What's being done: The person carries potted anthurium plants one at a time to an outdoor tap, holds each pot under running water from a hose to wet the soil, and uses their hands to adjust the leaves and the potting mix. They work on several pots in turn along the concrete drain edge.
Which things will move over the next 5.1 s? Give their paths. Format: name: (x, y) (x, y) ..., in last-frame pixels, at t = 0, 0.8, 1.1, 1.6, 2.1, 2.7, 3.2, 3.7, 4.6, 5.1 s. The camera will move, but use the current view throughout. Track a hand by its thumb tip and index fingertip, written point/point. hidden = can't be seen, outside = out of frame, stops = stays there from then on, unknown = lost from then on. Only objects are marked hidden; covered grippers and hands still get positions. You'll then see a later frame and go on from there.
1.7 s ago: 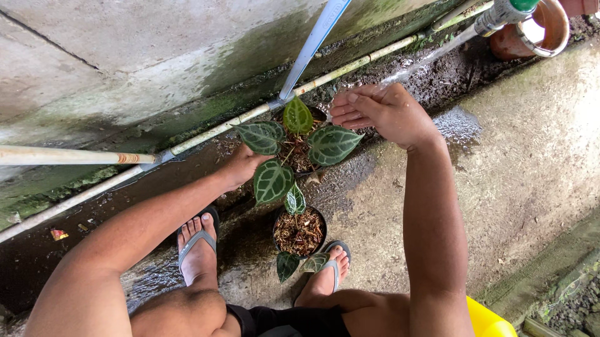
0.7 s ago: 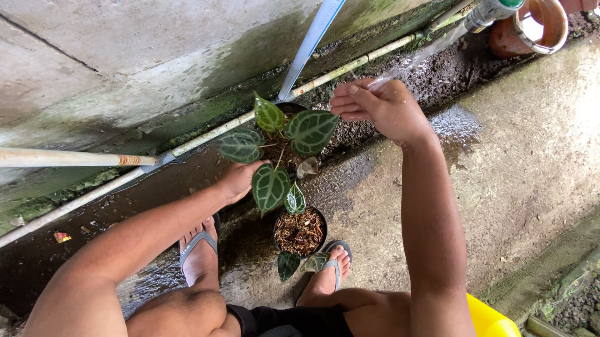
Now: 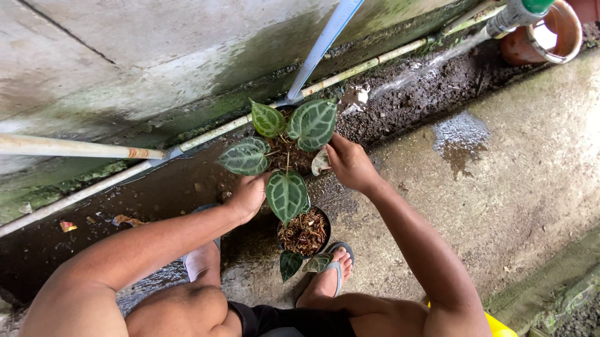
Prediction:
large anthurium in black pot: (291, 148) (296, 157) (295, 154) (302, 140) (308, 141) (308, 140) (308, 137) (309, 137) stops
left hand: (272, 174)/(277, 178) (270, 165)/(271, 141) (274, 161)/(272, 139) (276, 150)/(275, 126) (285, 146)/(283, 123) (287, 141)/(284, 120) (285, 143)/(284, 123) (288, 144)/(287, 126) (290, 146)/(290, 127) (290, 140)/(289, 116)
right hand: (327, 147)/(323, 132) (327, 141)/(321, 125) (332, 127)/(333, 117) (364, 93)/(345, 99) (361, 93)/(346, 97) (359, 94)/(345, 96) stops

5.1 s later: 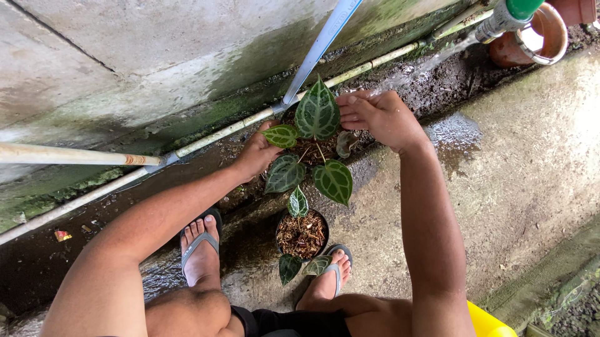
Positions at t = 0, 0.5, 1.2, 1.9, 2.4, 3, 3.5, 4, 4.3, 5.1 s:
large anthurium in black pot: (310, 139) (306, 138) (314, 140) (320, 150) (320, 143) (329, 148) (336, 154) (335, 153) (333, 153) (322, 150)
left hand: (288, 144)/(285, 120) (285, 145)/(285, 123) (285, 142)/(288, 120) (293, 144)/(300, 127) (294, 136)/(298, 118) (308, 135)/(318, 118) (319, 135)/(329, 121) (317, 134)/(324, 124) (313, 134)/(322, 122) (300, 135)/(311, 119)
right hand: (352, 98)/(341, 100) (353, 105)/(340, 108) (358, 102)/(347, 104) (364, 101)/(353, 101) (361, 96)/(350, 98) (352, 95)/(339, 101) (359, 91)/(345, 97) (354, 99)/(343, 100) (352, 99)/(341, 100) (342, 98)/(332, 104)

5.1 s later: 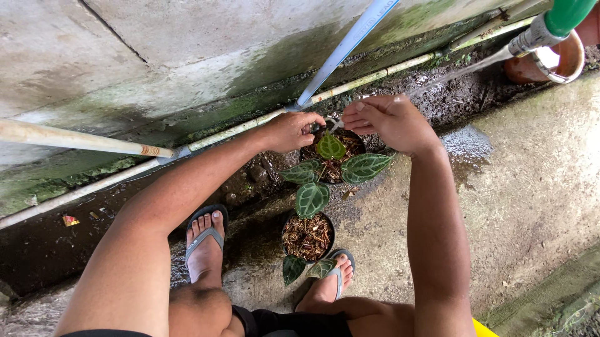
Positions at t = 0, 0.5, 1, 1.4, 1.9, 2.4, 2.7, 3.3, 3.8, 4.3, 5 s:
large anthurium in black pot: (333, 155) (318, 151) (297, 149) (301, 127) (291, 153) (302, 157) (303, 153) (308, 150) (309, 151) (304, 140) (305, 143)
left hand: (312, 139)/(324, 123) (295, 139)/(304, 123) (269, 150)/(272, 125) (272, 146)/(254, 121) (268, 165)/(258, 141) (272, 166)/(270, 148) (278, 160)/(277, 143) (282, 158)/(281, 140) (283, 160)/(283, 141) (275, 159)/(274, 134) (282, 166)/(281, 153)
right hand: (358, 105)/(348, 110) (362, 100)/(349, 105) (364, 88)/(351, 91) (353, 80)/(342, 86) (357, 104)/(343, 109) (354, 111)/(341, 117) (353, 116)/(340, 122) (354, 116)/(343, 121) (353, 114)/(342, 118) (356, 117)/(345, 122) (357, 116)/(345, 123)

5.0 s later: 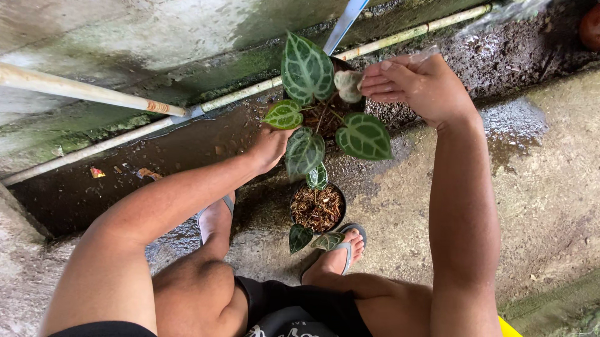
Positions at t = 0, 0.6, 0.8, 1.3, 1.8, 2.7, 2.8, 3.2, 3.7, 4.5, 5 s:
large anthurium in black pot: (326, 101) (331, 114) (328, 108) (332, 110) (335, 121) (340, 110) (345, 105) (368, 107) (354, 106) (344, 117) (342, 119)
left hand: (300, 125)/(300, 112) (299, 125)/(293, 103) (300, 120)/(294, 100) (298, 121)/(299, 95) (307, 120)/(311, 96) (306, 104)/(309, 89) (311, 101)/(313, 88) (335, 95)/(339, 86) (320, 98)/(324, 89) (317, 108)/(327, 91) (314, 110)/(325, 92)
right hand: (385, 63)/(370, 72) (385, 65)/(370, 73) (386, 64)/(372, 71) (388, 63)/(375, 71) (385, 71)/(371, 77) (399, 59)/(384, 63) (397, 58)/(382, 62) (393, 62)/(375, 65) (393, 63)/(378, 66) (387, 67)/(375, 71) (388, 68)/(375, 73)

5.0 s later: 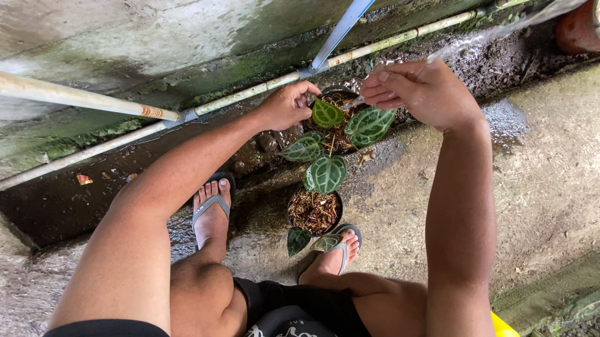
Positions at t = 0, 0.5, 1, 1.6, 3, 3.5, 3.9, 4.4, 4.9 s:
large anthurium in black pot: (336, 122) (336, 121) (334, 120) (330, 126) (312, 112) (314, 116) (322, 155) (430, 133) (419, 124)
left hand: (308, 113)/(318, 96) (308, 111)/(318, 93) (307, 109)/(319, 92) (305, 111)/(316, 96) (283, 124)/(281, 138) (288, 135)/(287, 144) (283, 156)/(284, 141) (395, 96)/(395, 102) (396, 74)/(404, 79)
right hand: (382, 73)/(369, 78) (384, 70)/(371, 76) (383, 71)/(371, 76) (381, 69)/(366, 74) (378, 71)/(363, 79) (378, 72)/(363, 79) (369, 143)/(360, 121) (460, 170)/(422, 150) (469, 160)/(420, 118)

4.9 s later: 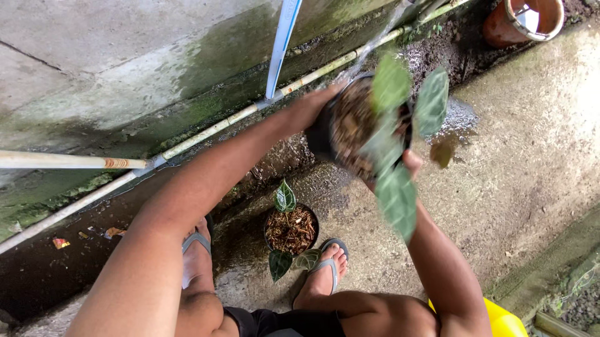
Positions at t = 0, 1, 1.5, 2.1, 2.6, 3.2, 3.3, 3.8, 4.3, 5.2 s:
large anthurium in black pot: (366, 129) (292, 148) (288, 131) (288, 130) (283, 128) (290, 121) (292, 121) (299, 114) (294, 121) (295, 122)
left hand: (336, 90)/(347, 93) (256, 167)/(254, 146) (262, 152)/(255, 133) (260, 155)/(249, 130) (261, 160)/(252, 131) (269, 152)/(257, 125) (266, 155)/(254, 124) (275, 145)/(263, 116) (274, 144)/(264, 118) (274, 147)/(264, 121)
right hand: (410, 152)/(366, 124) (328, 92)/(319, 87) (332, 76)/(319, 81) (336, 75)/(323, 78) (337, 105)/(332, 99) (332, 108)/(314, 93) (335, 108)/(316, 90) (328, 99)/(319, 86) (343, 108)/(314, 85) (345, 115)/(314, 82)

